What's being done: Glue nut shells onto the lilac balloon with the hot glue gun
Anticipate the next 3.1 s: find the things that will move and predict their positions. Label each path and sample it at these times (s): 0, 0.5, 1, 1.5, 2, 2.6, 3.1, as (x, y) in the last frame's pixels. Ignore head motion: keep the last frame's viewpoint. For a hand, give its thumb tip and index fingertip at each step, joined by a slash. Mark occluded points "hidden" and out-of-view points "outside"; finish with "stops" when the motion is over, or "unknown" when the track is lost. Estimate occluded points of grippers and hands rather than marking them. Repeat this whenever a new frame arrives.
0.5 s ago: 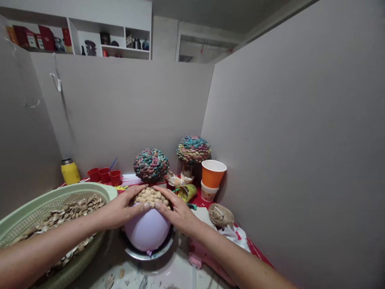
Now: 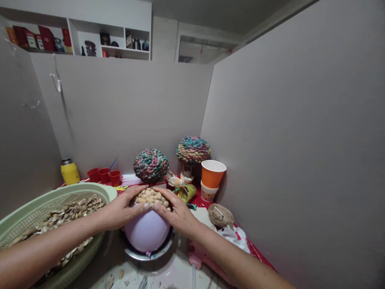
pink hot glue gun: (205, 258) (205, 258) (205, 258) (197, 254) (202, 258) (204, 234) (203, 239)
lilac balloon partly covered with nut shells: (147, 221) (147, 222) (134, 241) stops
left hand: (150, 205)/(150, 186) (147, 194)/(147, 184) (122, 258)/(131, 217) outside outside (137, 263)/(145, 260) outside/(150, 283)
right hand: (153, 206)/(152, 189) (155, 203)/(154, 188) (189, 227)/(185, 217) (207, 260)/(205, 260) (218, 271)/(203, 234) (190, 220)/(183, 225) (191, 229)/(184, 233)

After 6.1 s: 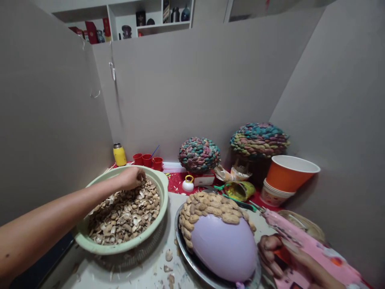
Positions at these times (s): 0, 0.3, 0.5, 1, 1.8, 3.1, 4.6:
pink hot glue gun: hidden (307, 249) (306, 248) (305, 250) (312, 251) outside (201, 175)
nut shell piece: hidden hidden hidden (143, 173) (140, 173) outside hidden

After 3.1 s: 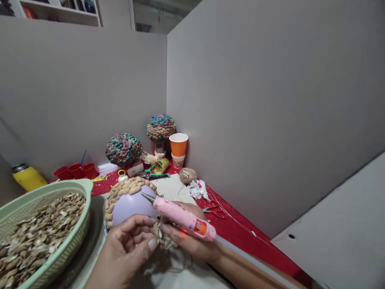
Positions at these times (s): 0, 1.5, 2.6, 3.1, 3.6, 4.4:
pink hot glue gun: (182, 218) (85, 177) (176, 224) (182, 227) (194, 212) hidden
lilac balloon partly covered with nut shells: (132, 206) (132, 206) (132, 206) (132, 206) (132, 206) (144, 213)
nut shell piece: (158, 232) hidden (157, 249) (162, 249) (134, 227) (150, 183)
right hand: (160, 226)/(171, 230) (64, 198)/(74, 206) (160, 236)/(158, 241) (161, 237)/(169, 242) (176, 216)/(172, 219) unknown

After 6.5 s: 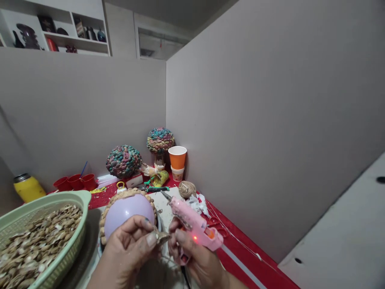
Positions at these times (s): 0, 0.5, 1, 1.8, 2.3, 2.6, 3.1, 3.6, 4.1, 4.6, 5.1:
pink hot glue gun: (194, 223) (194, 236) (199, 235) (192, 216) (196, 217) (195, 218) (189, 218) (172, 232) (175, 236) stops
nut shell piece: (161, 237) (166, 244) (165, 246) hidden hidden hidden (151, 248) (152, 240) (154, 249) stops
left hand: (159, 235)/(151, 232) (165, 241)/(161, 238) (163, 243)/(160, 246) outside outside unknown
right hand: (177, 230)/(169, 230) (175, 243)/(168, 240) (173, 242)/(170, 250) (176, 221)/(177, 226) (178, 218)/(178, 224) (177, 218)/(176, 225) (172, 217)/(172, 230) (155, 240)/(159, 243) (156, 245)/(163, 252) (157, 245)/(163, 250) (158, 244)/(167, 254)

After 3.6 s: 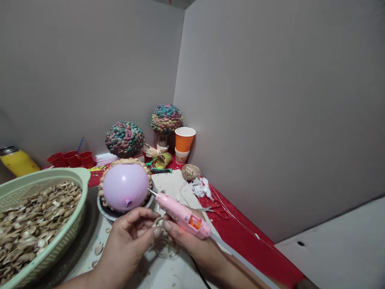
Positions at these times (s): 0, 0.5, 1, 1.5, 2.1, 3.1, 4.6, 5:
pink hot glue gun: (182, 215) (186, 220) (185, 219) (186, 220) (196, 217) (180, 227) (179, 206) (183, 221)
nut shell piece: (160, 223) (163, 233) (163, 231) (163, 230) (157, 225) (161, 233) (155, 225) (160, 235)
left hand: (164, 230)/(158, 221) (163, 233)/(162, 225) (163, 231)/(161, 224) (162, 230)/(160, 223) (155, 225)/(156, 216) (165, 233)/(167, 212) (154, 225)/(149, 219) (161, 234)/(158, 228)
right hand: (164, 223)/(166, 225) (167, 229)/(172, 234) (168, 229)/(173, 234) (169, 228)/(177, 238) (175, 220)/(182, 235) (160, 238)/(160, 237) (162, 217)/(163, 218) (159, 228)/(164, 228)

